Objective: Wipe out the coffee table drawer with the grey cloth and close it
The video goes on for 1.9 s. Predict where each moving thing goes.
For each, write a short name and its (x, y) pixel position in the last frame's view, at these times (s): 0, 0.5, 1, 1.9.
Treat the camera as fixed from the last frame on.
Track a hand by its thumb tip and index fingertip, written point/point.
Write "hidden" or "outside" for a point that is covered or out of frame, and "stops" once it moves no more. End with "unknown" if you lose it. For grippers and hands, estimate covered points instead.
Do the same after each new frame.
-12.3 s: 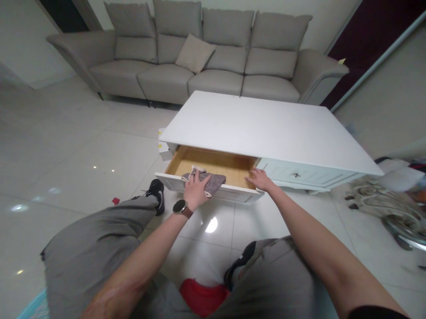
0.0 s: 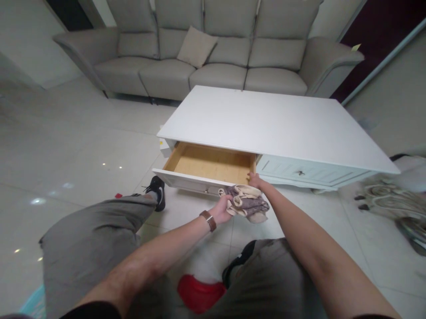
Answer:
grey patterned cloth: (246, 203) (189, 167) (161, 161) (90, 146)
white drawer with wooden interior: (209, 174) (225, 177) (212, 174) (211, 160)
left hand: (237, 201)/(244, 194) (179, 163)/(188, 157) unknown
right hand: (249, 184)/(246, 175) (235, 186)/(235, 178) (233, 183)/(227, 180) (233, 159)/(235, 141)

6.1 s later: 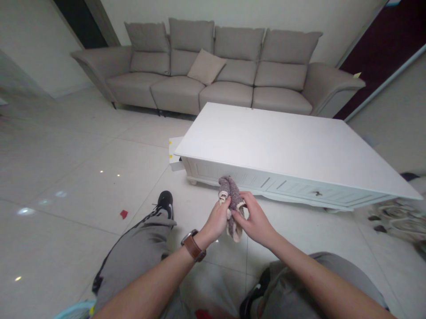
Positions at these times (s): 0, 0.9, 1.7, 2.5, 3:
grey patterned cloth: (231, 202) (234, 198) (231, 208) (246, 199) (314, 114)
left hand: (232, 196)/(233, 193) (247, 217)/(235, 183) (219, 185)/(221, 184) (237, 202)/(238, 189) (234, 200)/(235, 194)
right hand: (233, 211)/(233, 200) (231, 224)/(236, 194) (249, 192)/(251, 183) (254, 184)/(255, 179) (294, 135)/(305, 121)

